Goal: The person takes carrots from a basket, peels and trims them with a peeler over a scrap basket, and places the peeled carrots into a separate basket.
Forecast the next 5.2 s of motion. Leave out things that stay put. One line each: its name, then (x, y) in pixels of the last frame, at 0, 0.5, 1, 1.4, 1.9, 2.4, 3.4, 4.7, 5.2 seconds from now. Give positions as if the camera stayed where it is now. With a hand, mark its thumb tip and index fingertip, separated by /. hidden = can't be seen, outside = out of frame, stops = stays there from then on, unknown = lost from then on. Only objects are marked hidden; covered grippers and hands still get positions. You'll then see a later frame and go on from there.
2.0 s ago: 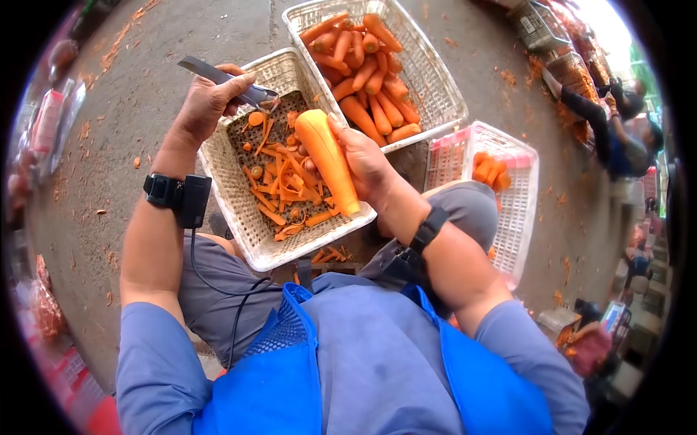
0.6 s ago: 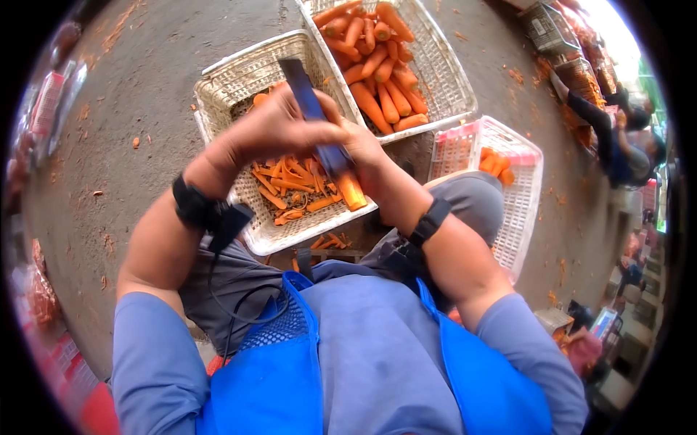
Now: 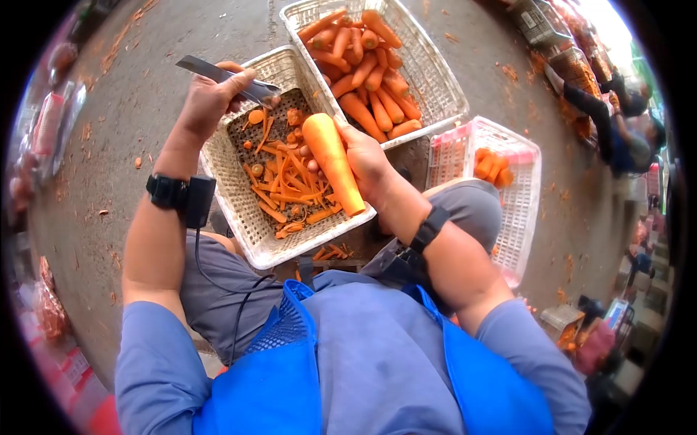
metal peeler knife: (229, 80) (265, 102) (232, 86) (324, 179) (251, 98) (253, 98) (238, 99) (233, 129) (220, 110)
large carrot: (333, 162) (327, 181) (331, 169) (327, 144) (319, 185) (337, 164) (334, 171) (288, 154) (297, 151)
left hand: (252, 73)/(250, 79) (285, 103)/(287, 105) (250, 78)/(248, 84) (347, 199)/(346, 190) (270, 100)/(269, 102) (276, 94)/(275, 105) (262, 95)/(259, 99) (251, 110)/(258, 117) (226, 93)/(241, 94)
right hand: (340, 113)/(311, 132) (319, 124)/(294, 149) (335, 113)/(308, 138) (331, 116)/(297, 134) (313, 130)/(292, 168) (341, 114)/(312, 131) (336, 111)/(302, 143) (314, 184)/(311, 175) (316, 134)/(286, 160)

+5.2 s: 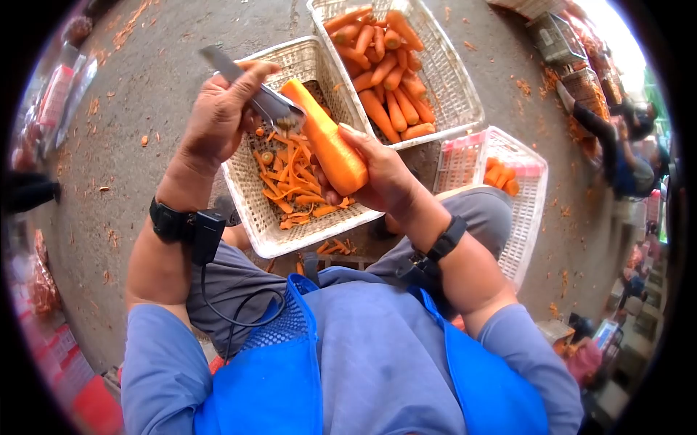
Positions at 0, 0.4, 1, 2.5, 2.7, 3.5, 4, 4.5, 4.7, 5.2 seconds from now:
metal peeler knife: (251, 87) (235, 70) (271, 51) (331, 114) (331, 109) (297, 86) (280, 66) (302, 95) (310, 102) (273, 46)
large carrot: (326, 138) (351, 128) (343, 138) (366, 149) (367, 154) (350, 163) (362, 142) (345, 150) (353, 154) (352, 138)
left hand: (260, 71)/(275, 74) (243, 56)/(258, 52) (293, 48)/(295, 39) (370, 137)/(371, 118) (371, 130)/(372, 114) (335, 95)/(337, 89) (315, 71)/(322, 67) (338, 103)/(329, 105) (344, 108)/(334, 110) (289, 36)/(274, 37)
right hand: (347, 124)/(313, 146) (369, 112)/(332, 123) (361, 117)/(326, 131) (378, 132)/(352, 129) (380, 130)/(350, 135) (365, 135)/(325, 145) (382, 123)/(349, 134) (361, 128)/(326, 141) (365, 130)/(332, 147) (361, 129)/(340, 141)

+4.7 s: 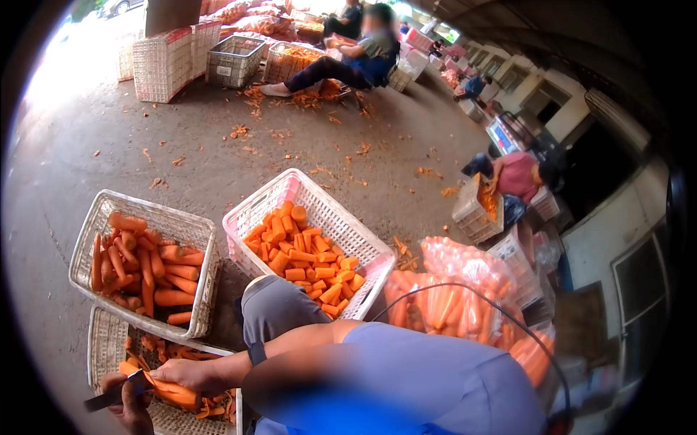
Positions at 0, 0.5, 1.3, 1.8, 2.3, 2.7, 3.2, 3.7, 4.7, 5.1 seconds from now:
metal peeler knife: (118, 394) (82, 373) (111, 373) (99, 372) (106, 387) (109, 393) (98, 365) (115, 365) (110, 371) (127, 369)
large carrot: (161, 387) (154, 375) (161, 371) (158, 363) (158, 374) (158, 387) (166, 383) (162, 366) (175, 348) (183, 357)
left hand: (127, 378)/(128, 381) (79, 361)/(78, 366) (122, 364)/(124, 351) (115, 360)/(111, 352) (114, 372)/(110, 365) (121, 370)/(117, 363) (109, 351)/(112, 348) (120, 351)/(123, 346) (116, 357)/(114, 347) (141, 354)/(138, 346)
right hand: (147, 372)/(152, 395) (150, 367)/(154, 382) (148, 355)/(151, 373) (153, 348)/(151, 365) (150, 358)/(146, 375) (146, 369)/(148, 386) (184, 396)/(176, 394) (165, 373)/(159, 364) (146, 310)/(145, 335) (146, 317)/(144, 345)

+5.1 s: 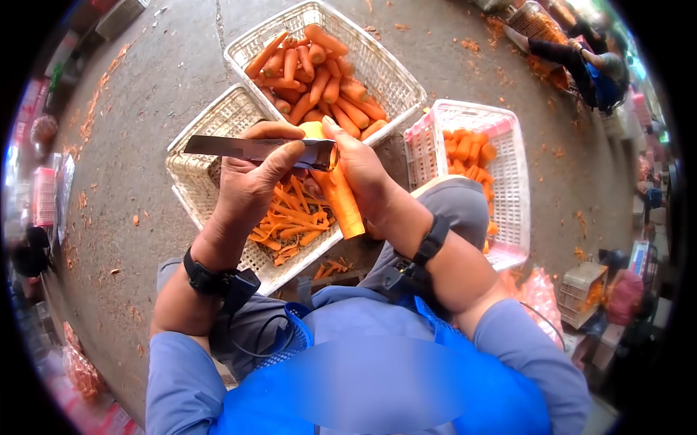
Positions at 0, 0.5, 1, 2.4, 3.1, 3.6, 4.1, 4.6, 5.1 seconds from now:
metal peeler knife: (259, 150) (222, 126) (265, 151) (276, 175) (222, 145) (247, 174) (228, 150) (288, 167) (407, 111)
large carrot: (334, 183) (332, 182) (335, 192) (338, 151) (284, 138) (291, 131) (291, 134) (296, 157) (478, 134)
left hand: (297, 146)/(299, 137) (248, 111)/(251, 103) (297, 148)/(299, 141) (291, 184)/(296, 172) (241, 134)/(255, 128) (274, 174)/(280, 144) (247, 153)/(249, 130) (281, 185)/(278, 179) (404, 137)/(404, 138)
right hand: (329, 118)/(299, 141) (331, 123)/(301, 148) (324, 133)/(295, 153) (350, 116)/(339, 108) (309, 137)/(294, 127) (302, 147)/(301, 125) (306, 151)/(303, 127) (287, 171)/(288, 170) (494, 151)/(458, 143)

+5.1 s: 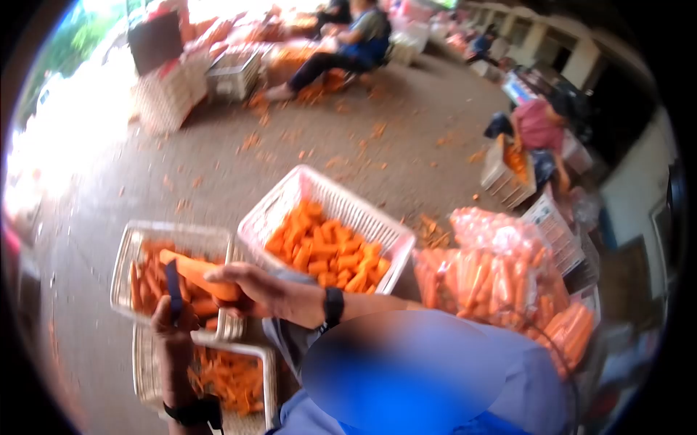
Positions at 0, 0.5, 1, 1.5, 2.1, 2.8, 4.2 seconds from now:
metal peeler knife: (174, 296) (331, 221) (347, 230) (240, 229) (162, 377) (172, 396) (140, 408)
large carrot: (202, 274) (358, 214) (369, 240) hidden hidden hidden hidden
left hand: (188, 308)/(185, 310) (328, 233)/(321, 235) (339, 247)/(340, 239) (243, 232)/(252, 242) (177, 382)/(165, 360) (176, 394)/(167, 382) (148, 405)/(148, 403)
right hand: (209, 277)/(206, 285) (363, 240)/(351, 237) (381, 253)/(363, 256) (346, 244)/(342, 233) (205, 402)/(206, 395) (229, 414)/(215, 400) (171, 242)/(173, 237)

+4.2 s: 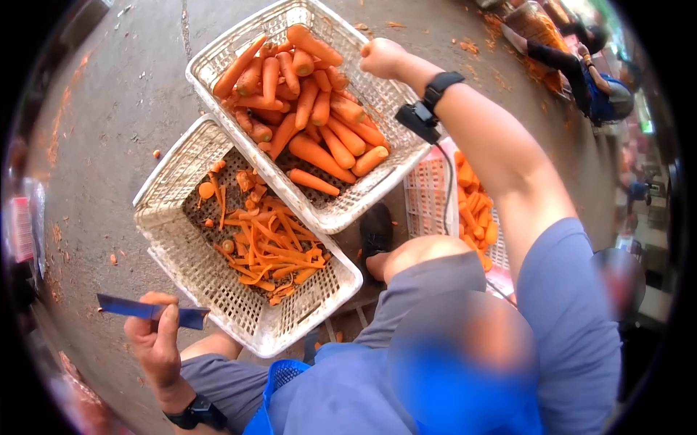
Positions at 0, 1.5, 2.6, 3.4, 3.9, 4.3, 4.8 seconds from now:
metal peeler knife: (153, 311) (143, 275) (221, 388) (253, 352) (262, 336) (258, 333) (253, 329)
thick unpeeled carrot: (315, 45) (297, 49) (312, 377) (278, 337) (287, 330) (279, 325) (272, 350)
left hand: (172, 309)/(172, 304) (163, 276)/(164, 277) (237, 392)/(245, 383) (248, 357)/(247, 349) (257, 343)/(257, 337) (257, 314)/(258, 307) (246, 295)/(245, 292)
right hand: (363, 66)/(366, 61) (290, 59)/(299, 69) (322, 393)/(302, 353) (280, 367)/(271, 308) (286, 357)/(283, 307) (284, 346)/(278, 301) (275, 361)/(268, 323)

